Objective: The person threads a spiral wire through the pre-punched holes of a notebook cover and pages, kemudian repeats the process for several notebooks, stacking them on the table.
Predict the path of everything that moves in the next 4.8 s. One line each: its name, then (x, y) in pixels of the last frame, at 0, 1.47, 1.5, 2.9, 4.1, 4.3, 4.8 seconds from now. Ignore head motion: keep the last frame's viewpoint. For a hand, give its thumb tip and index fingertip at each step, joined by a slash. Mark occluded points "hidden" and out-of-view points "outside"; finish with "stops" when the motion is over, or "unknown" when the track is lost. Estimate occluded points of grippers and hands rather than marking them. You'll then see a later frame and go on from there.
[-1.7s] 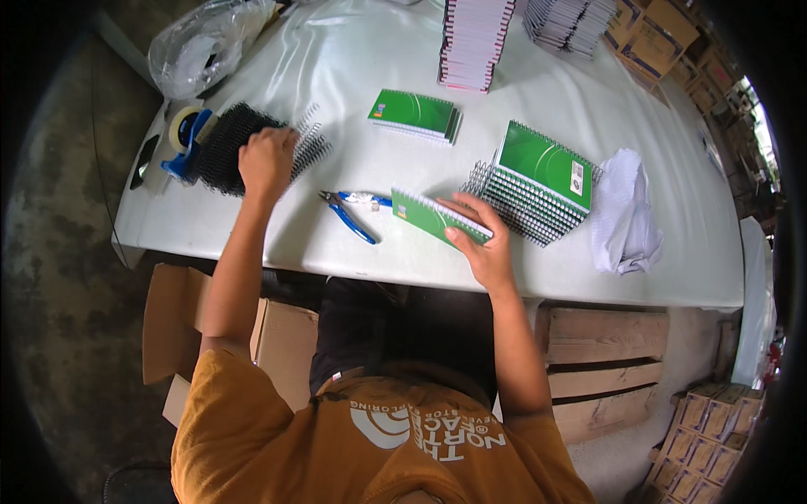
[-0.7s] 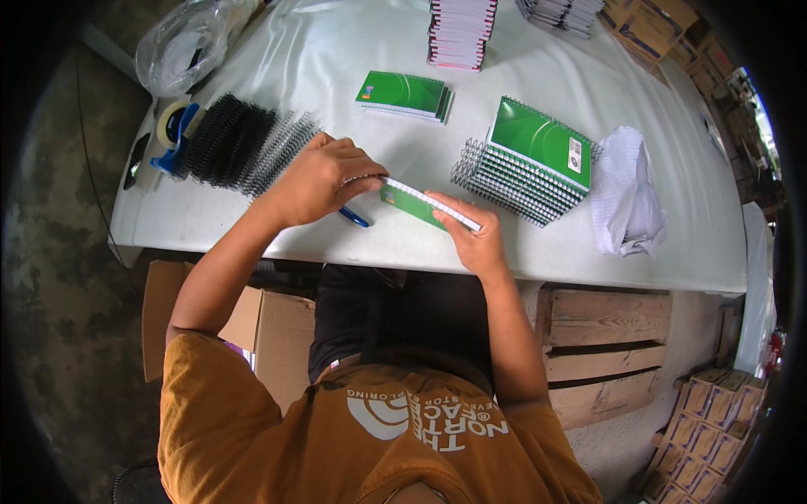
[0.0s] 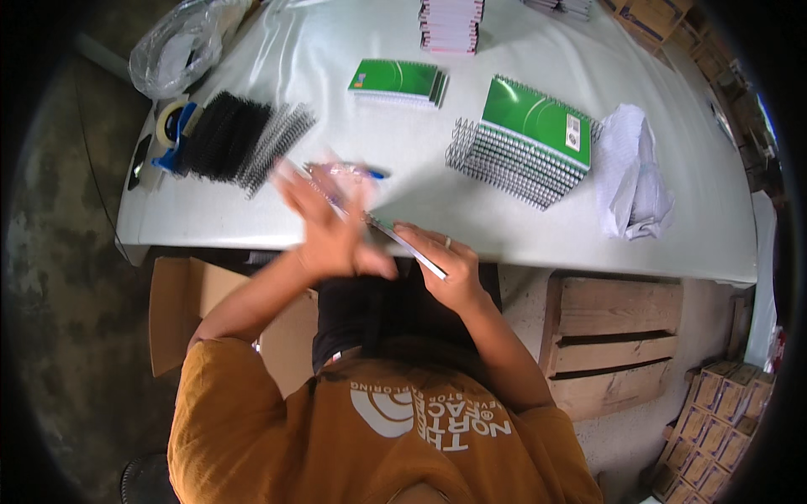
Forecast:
green notebook: (406, 247) (403, 219) (404, 218) (540, 123) stops
green notebook: (392, 78) (392, 78) (392, 78) (393, 169) (447, 186) (444, 187) (428, 211)
black spiral wire: (340, 204) (390, 210) (391, 209) (527, 142) stops
left hand: (395, 286)/(368, 194) (423, 247)/(436, 225) (421, 246)/(435, 224) (373, 179)/(393, 164) (384, 136)/(373, 173) (383, 131)/(379, 158) (406, 238)/(395, 161)
right hand: (419, 248)/(403, 226) (407, 231)/(447, 165) (408, 232)/(445, 166) (450, 187)/(427, 180) (459, 200)/(453, 174) (457, 202)/(449, 178) (442, 221)/(435, 194)

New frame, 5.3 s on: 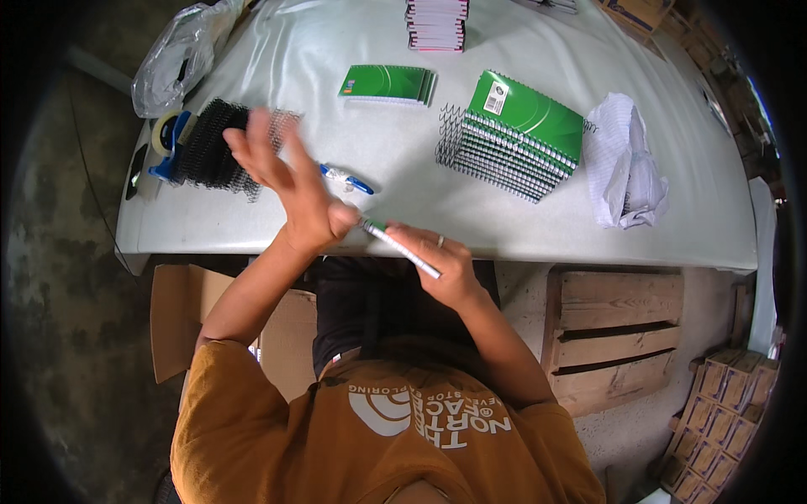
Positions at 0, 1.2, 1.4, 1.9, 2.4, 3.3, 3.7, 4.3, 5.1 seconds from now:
green notebook: (397, 246) (386, 214) (388, 220) (389, 209) (475, 153) (525, 111) stops
green notebook: (383, 82) (383, 82) (383, 82) (383, 82) (383, 82) (372, 87) (417, 185) (444, 184) (429, 208)
black spiral wire: (335, 202) (375, 205) (370, 214) (378, 202) (482, 122) (539, 92) stops
black spiral wire: hidden hidden hidden hidden hidden hidden (272, 145) (348, 162) (358, 148)
left hand: (401, 270)/(361, 187) (422, 261)/(426, 211) (415, 241)/(424, 214) (417, 236)/(431, 219) (478, 136)/(429, 72) (359, 119)/(365, 106) (280, 142)/(260, 131) (380, 159)/(372, 171) (406, 267)/(397, 191)
right hand: (415, 249)/(397, 227) (404, 231)/(433, 169) (403, 235)/(431, 165) (406, 228)/(429, 166) (501, 186)/(546, 147) (472, 177)/(457, 160) (434, 189)/(424, 167) (455, 194)/(449, 171) (441, 218)/(434, 193)

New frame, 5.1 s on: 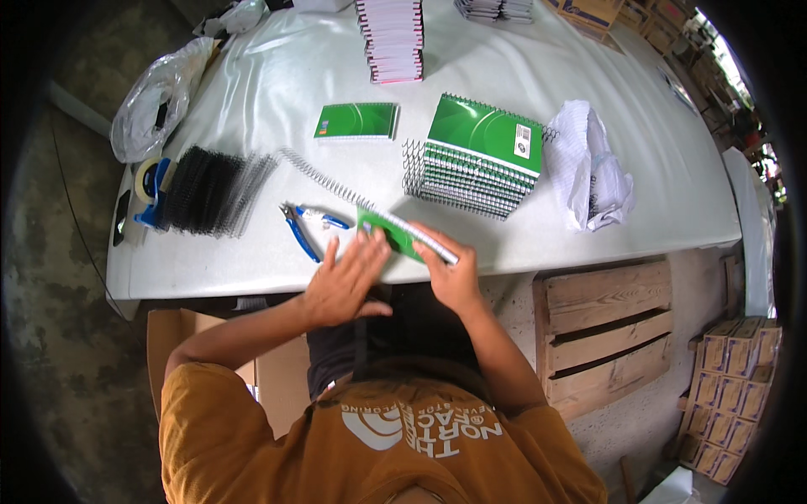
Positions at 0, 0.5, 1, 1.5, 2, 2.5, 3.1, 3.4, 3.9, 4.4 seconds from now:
green notebook: (403, 237) (382, 273) (372, 269) (361, 252) (368, 243) (368, 241) (362, 248) (364, 248) (498, 130) (489, 134)
black spiral wire: (332, 185) (332, 239) (344, 249) (353, 241) (354, 236) (358, 236) (349, 246) (352, 246) (483, 152) (478, 157)
left hand: (388, 294)/(372, 224) (382, 296)/(341, 217) (396, 320)/(386, 245) (403, 320)/(398, 266) (392, 259)/(404, 246) (395, 264)/(403, 249) (392, 266)/(406, 249) (396, 264)/(401, 242) (458, 151)/(444, 124) (366, 111)/(361, 92)
right hand: (416, 245)/(407, 222) (396, 274)/(378, 253) (391, 276)/(377, 250) (379, 265)/(373, 237) (382, 260)/(380, 250) (381, 261)/(377, 253) (378, 265)/(374, 254) (388, 262)/(376, 244) (538, 169)/(552, 133) (518, 197)/(571, 174)

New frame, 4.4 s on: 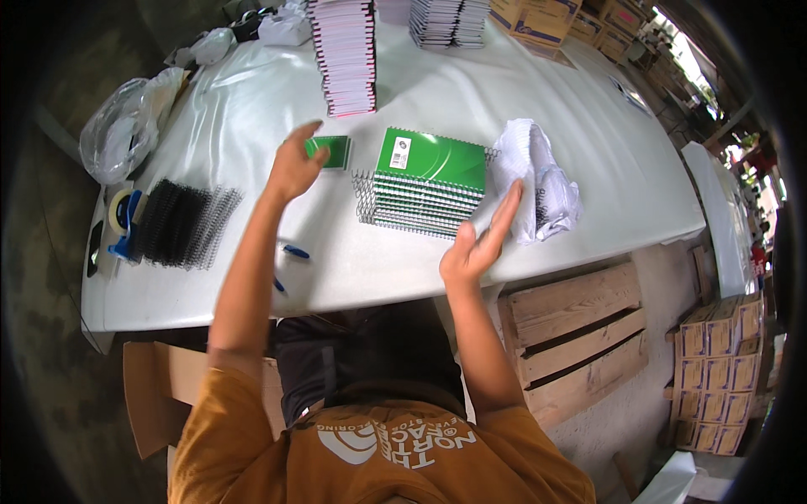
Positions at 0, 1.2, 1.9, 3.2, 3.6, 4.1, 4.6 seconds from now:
green notebook: (318, 152) (290, 258) (341, 256) (332, 249) (327, 262) (325, 295) (309, 289)
black spiral wire: hidden hidden (218, 213) (256, 229) (252, 240) (257, 269) (268, 266)
left hand: (319, 146)/(315, 128) (267, 255)/(256, 233) (235, 218)/(225, 203) (275, 228)/(271, 238) (305, 274)/(281, 216) (324, 340)/(284, 276) (331, 354)/(299, 279)
right hand: (460, 215)/(510, 188) (313, 254)/(330, 216) (351, 262)/(352, 249) (344, 256)/(335, 238) (339, 270)/(329, 250) (330, 297)/(314, 276) (322, 299)/(303, 267)

